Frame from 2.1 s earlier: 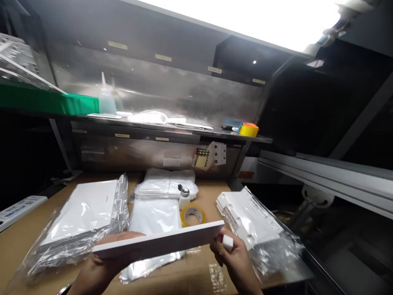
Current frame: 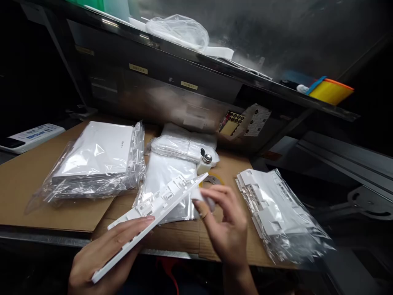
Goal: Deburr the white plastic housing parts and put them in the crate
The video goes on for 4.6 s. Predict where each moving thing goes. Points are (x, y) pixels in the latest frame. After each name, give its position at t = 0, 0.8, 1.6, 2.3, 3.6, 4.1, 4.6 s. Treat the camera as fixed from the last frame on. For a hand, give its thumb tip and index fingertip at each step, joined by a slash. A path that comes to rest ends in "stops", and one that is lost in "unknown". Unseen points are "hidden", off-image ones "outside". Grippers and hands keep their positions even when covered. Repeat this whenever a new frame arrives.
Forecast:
white plastic housing cover: (154, 218) (162, 224) (165, 224) (169, 207) (124, 205) hidden hidden
small white sponge block: (201, 197) (223, 191) (201, 216) (190, 250) (221, 211) (220, 203) (214, 194)
left hand: (141, 238)/(151, 226) (141, 255)/(154, 243) (155, 232)/(160, 227) (139, 192)/(164, 183) (61, 200)/(91, 182) unknown
right hand: (201, 200)/(201, 190) (223, 197)/(219, 194) (206, 226)/(197, 219) (184, 256)/(183, 244) (226, 217)/(226, 209) (221, 208)/(218, 201) (223, 197)/(219, 189)

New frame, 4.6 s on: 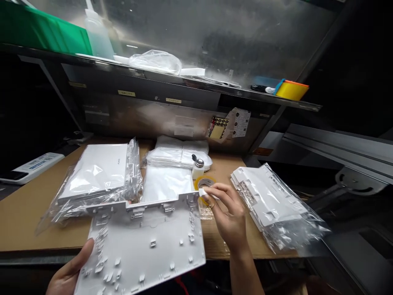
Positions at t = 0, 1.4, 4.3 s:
white plastic housing cover: hidden (150, 230) outside
small white sponge block: (203, 193) hidden (207, 186)
right hand: (211, 194)/(207, 187) (204, 188)/(209, 190) (219, 259)/(190, 252)

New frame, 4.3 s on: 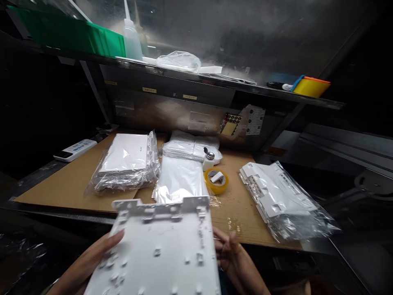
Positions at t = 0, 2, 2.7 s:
white plastic housing cover: (158, 250) hidden (168, 221)
left hand: (137, 228)/(141, 233) (187, 189)/(180, 184) (187, 192)/(186, 186)

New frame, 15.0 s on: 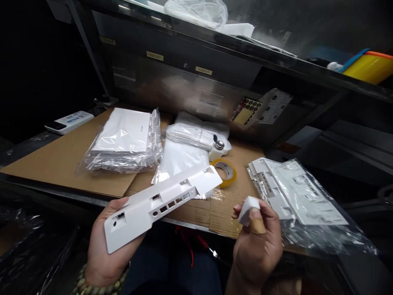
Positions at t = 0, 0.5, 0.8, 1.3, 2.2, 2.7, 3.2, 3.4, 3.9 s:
white plastic housing cover: (161, 205) (173, 192) (172, 191) (174, 202) (190, 198) (183, 199) (191, 189) (185, 199) (178, 179)
small white sponge block: (248, 210) (156, 236) (164, 226) (235, 191) (255, 189) (239, 203) (243, 205) (216, 219) (172, 222)
left hand: (130, 202)/(144, 190) (163, 195)/(172, 182) (158, 192)/(167, 179) (86, 196)/(140, 181) (175, 206)/(172, 195) (176, 210)/(186, 211) (150, 180)/(165, 169) (159, 181)/(177, 178) (160, 171)/(173, 162)
right hand: (252, 209)/(250, 202) (163, 236)/(164, 233) (168, 235)/(167, 232) (240, 190)/(229, 186) (257, 196)/(256, 185) (239, 209)/(231, 196) (246, 204)/(238, 195) (223, 222)/(215, 210) (176, 233)/(168, 222)

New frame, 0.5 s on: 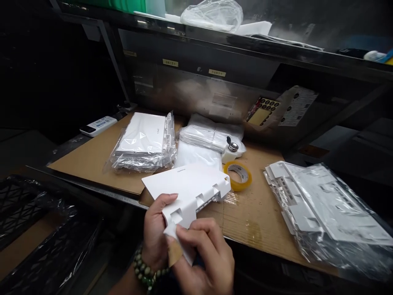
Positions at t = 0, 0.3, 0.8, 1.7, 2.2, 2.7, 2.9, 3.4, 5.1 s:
white plastic housing cover: (187, 193) (186, 191) (189, 202) (205, 199) (198, 199) (206, 190) (200, 200) (193, 180) (191, 214)
small white sponge block: (173, 233) (180, 224) (251, 195) (275, 194) (257, 208) (261, 211) (232, 223) (187, 221) (249, 176)
left hand: (178, 194)/(186, 182) (174, 191)/(182, 179) (113, 190)/(157, 179) (190, 206)/(188, 195) (192, 210)/(201, 212) (167, 179)/(179, 170) (175, 181)/(191, 178) (176, 171)/(188, 163) (167, 211)/(165, 180)
right hand: (179, 233)/(180, 231) (183, 233)/(183, 230) (257, 195)/(245, 190) (277, 203)/(276, 191) (257, 215)/(248, 200) (265, 209)/(256, 199) (240, 226)/(231, 214) (192, 232)/(184, 221) (257, 180)/(251, 174)

